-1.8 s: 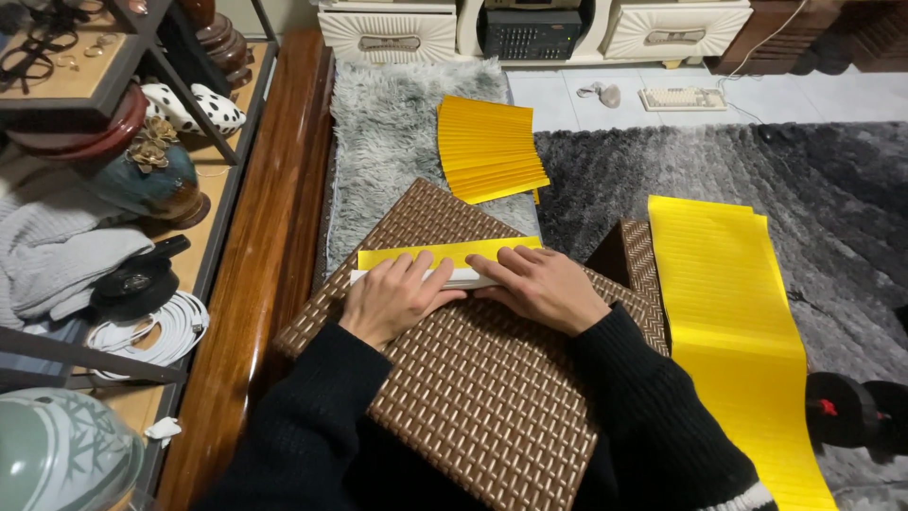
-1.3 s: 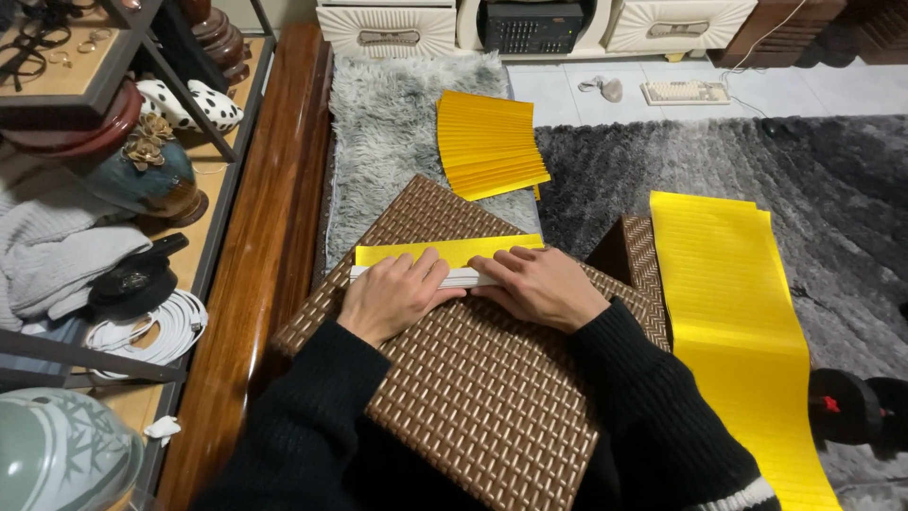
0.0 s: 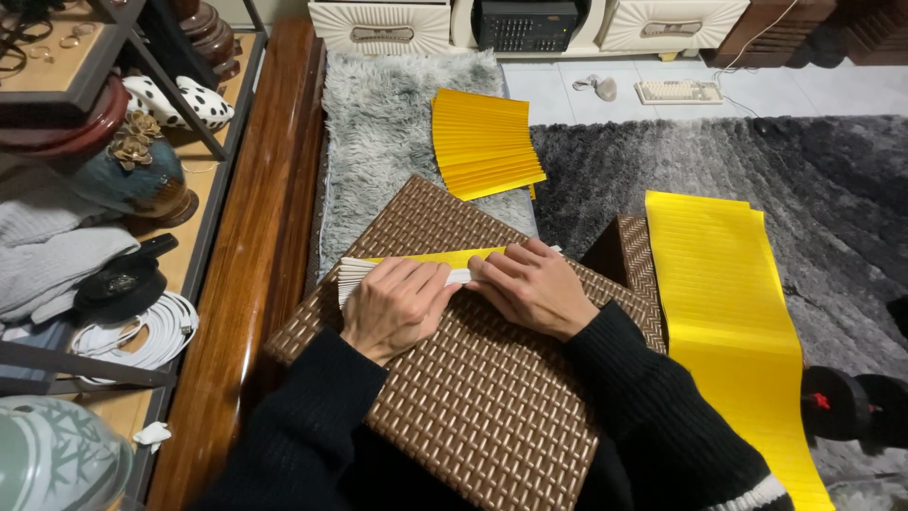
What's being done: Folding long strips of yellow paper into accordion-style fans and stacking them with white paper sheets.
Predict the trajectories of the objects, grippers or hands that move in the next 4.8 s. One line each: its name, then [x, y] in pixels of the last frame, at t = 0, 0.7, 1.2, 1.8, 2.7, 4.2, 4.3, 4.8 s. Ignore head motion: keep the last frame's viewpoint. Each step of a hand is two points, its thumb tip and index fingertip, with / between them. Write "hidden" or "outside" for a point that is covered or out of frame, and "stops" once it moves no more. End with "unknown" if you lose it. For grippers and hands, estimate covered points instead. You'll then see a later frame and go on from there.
yellow and white pleated paper: [451, 268] [426, 262] [426, 265] [427, 264] [425, 267] [415, 262] [414, 267] [429, 266]
left hand: [455, 285]/[444, 272] [472, 286]/[460, 247] [459, 287]/[452, 262] [464, 284]/[456, 261] [474, 289]/[468, 264] [477, 277]/[464, 250] [479, 277]/[466, 253] [488, 258]/[477, 244]
right hand: [471, 282]/[475, 268] [484, 280]/[483, 252] [488, 287]/[483, 259] [483, 283]/[479, 257] [484, 285]/[481, 264] [499, 272]/[495, 251] [499, 272]/[495, 250] [519, 253]/[523, 211]

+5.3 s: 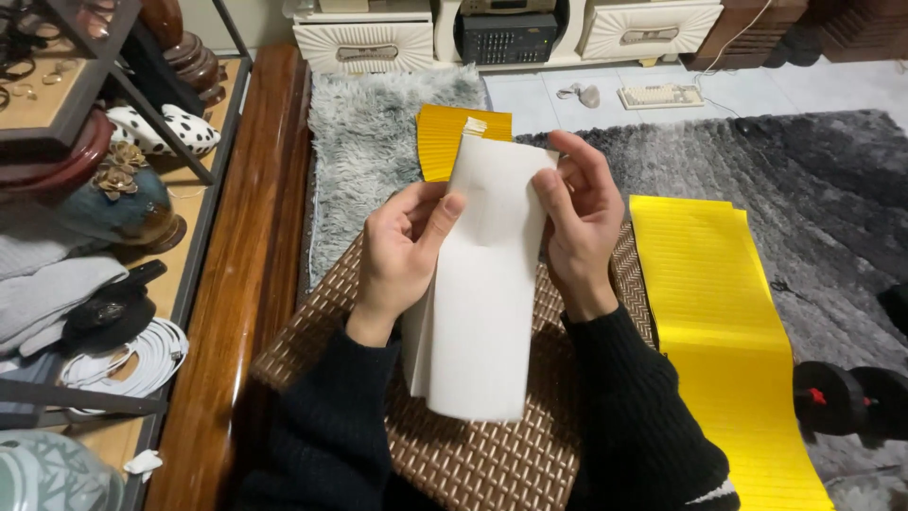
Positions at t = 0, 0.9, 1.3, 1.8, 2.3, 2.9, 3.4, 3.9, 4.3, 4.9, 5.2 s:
yellow and white pleated paper: [480, 277] [466, 278] [452, 273] [460, 284] [473, 278] [467, 297] [423, 222] [437, 254] [450, 258] [505, 260] [508, 267]
left hand: [461, 194]/[467, 192] [452, 259]/[421, 182] [417, 235]/[394, 175] [424, 241]/[407, 178] [450, 272]/[431, 174] [449, 260]/[426, 173] [376, 219]/[349, 218] [450, 283]/[392, 199] [407, 336]/[289, 305] [415, 312]/[399, 302] [418, 308]/[407, 295]
right hand: [544, 174]/[558, 137] [485, 209]/[518, 190] [512, 198]/[537, 186] [517, 200]/[533, 177] [495, 208]/[517, 175] [527, 207]/[538, 181] [498, 207]/[488, 153] [460, 217]/[453, 170] [482, 259]/[475, 232] [476, 302]/[441, 291] [477, 300]/[452, 280]

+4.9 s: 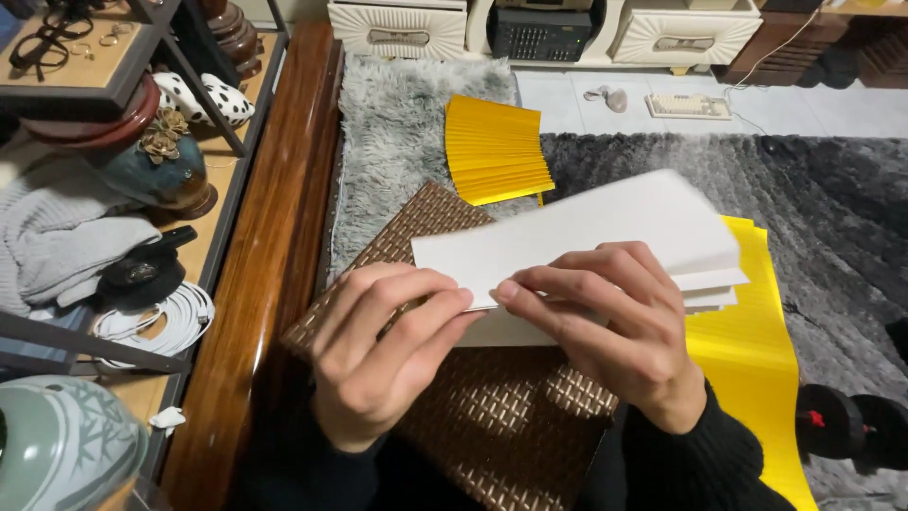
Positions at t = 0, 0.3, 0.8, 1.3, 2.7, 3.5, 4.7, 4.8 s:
yellow and white pleated paper: [567, 263] [565, 269] [534, 252] [500, 270] [454, 295] [451, 298] [446, 307] [446, 307]
left hand: [476, 303]/[464, 292] [476, 300]/[467, 286] [455, 298]/[450, 292] [433, 304]/[425, 292] [476, 312]/[481, 302] [493, 322]/[491, 303] [516, 322]/[505, 302] [514, 319]/[504, 303]
right hand: [534, 300]/[502, 286] [530, 297]/[507, 276] [488, 304]/[471, 283] [503, 303]/[498, 285] [538, 316]/[531, 285] [563, 343]/[562, 283] [559, 323]/[557, 307] [559, 325]/[557, 309]

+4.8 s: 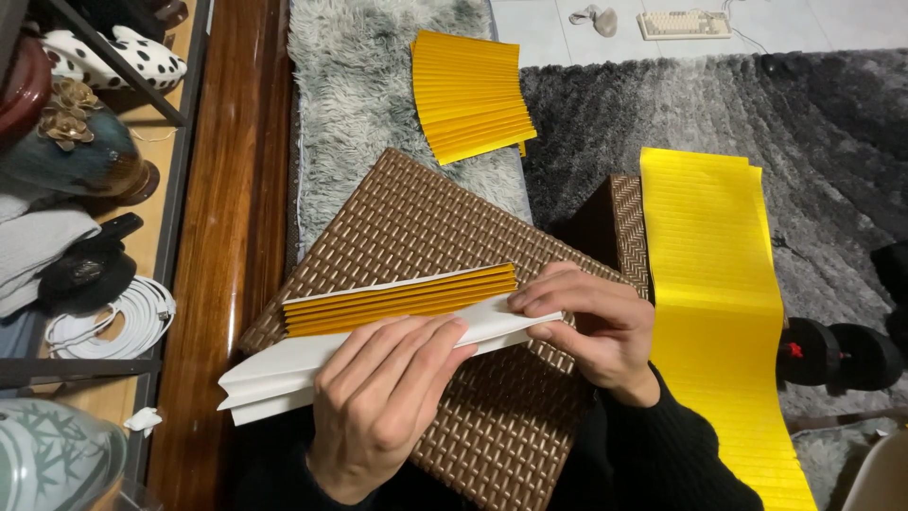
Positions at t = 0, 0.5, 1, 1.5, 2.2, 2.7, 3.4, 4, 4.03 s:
yellow and white pleated paper: [397, 326] [388, 327] [382, 329] [375, 328] [405, 314] [413, 311] [411, 328] [423, 332] [424, 332]
left hand: [474, 339]/[462, 323] [472, 341]/[466, 335] [480, 348]/[473, 332] [471, 341]/[480, 344] [450, 345]/[462, 329] [466, 346]/[467, 325] [476, 374]/[467, 375] [482, 381]/[467, 374] [482, 381]/[467, 373]
right hand: [528, 333]/[526, 315] [535, 342]/[535, 328] [511, 349]/[504, 323] [510, 353]/[502, 340] [498, 339]/[487, 321] [485, 355]/[476, 333] [497, 391]/[507, 377] [539, 385]/[563, 365] [540, 383]/[566, 361]

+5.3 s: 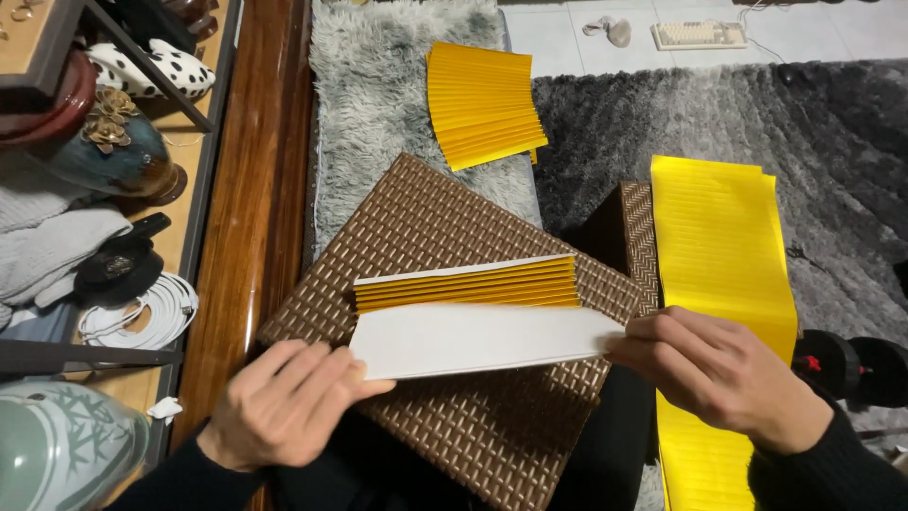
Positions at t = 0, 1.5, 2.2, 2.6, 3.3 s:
yellow and white pleated paper: [475, 319] [405, 198] [447, 296] [456, 264] [472, 307]
left hand: [400, 386]/[362, 377] [584, 470]/[584, 407] [391, 358]/[410, 352] [396, 343]/[407, 328] [408, 316]/[411, 308]
right hand: [623, 365]/[609, 340] [475, 265]/[461, 251] [518, 341]/[511, 317] [528, 319]/[521, 317] [509, 312]/[506, 313]

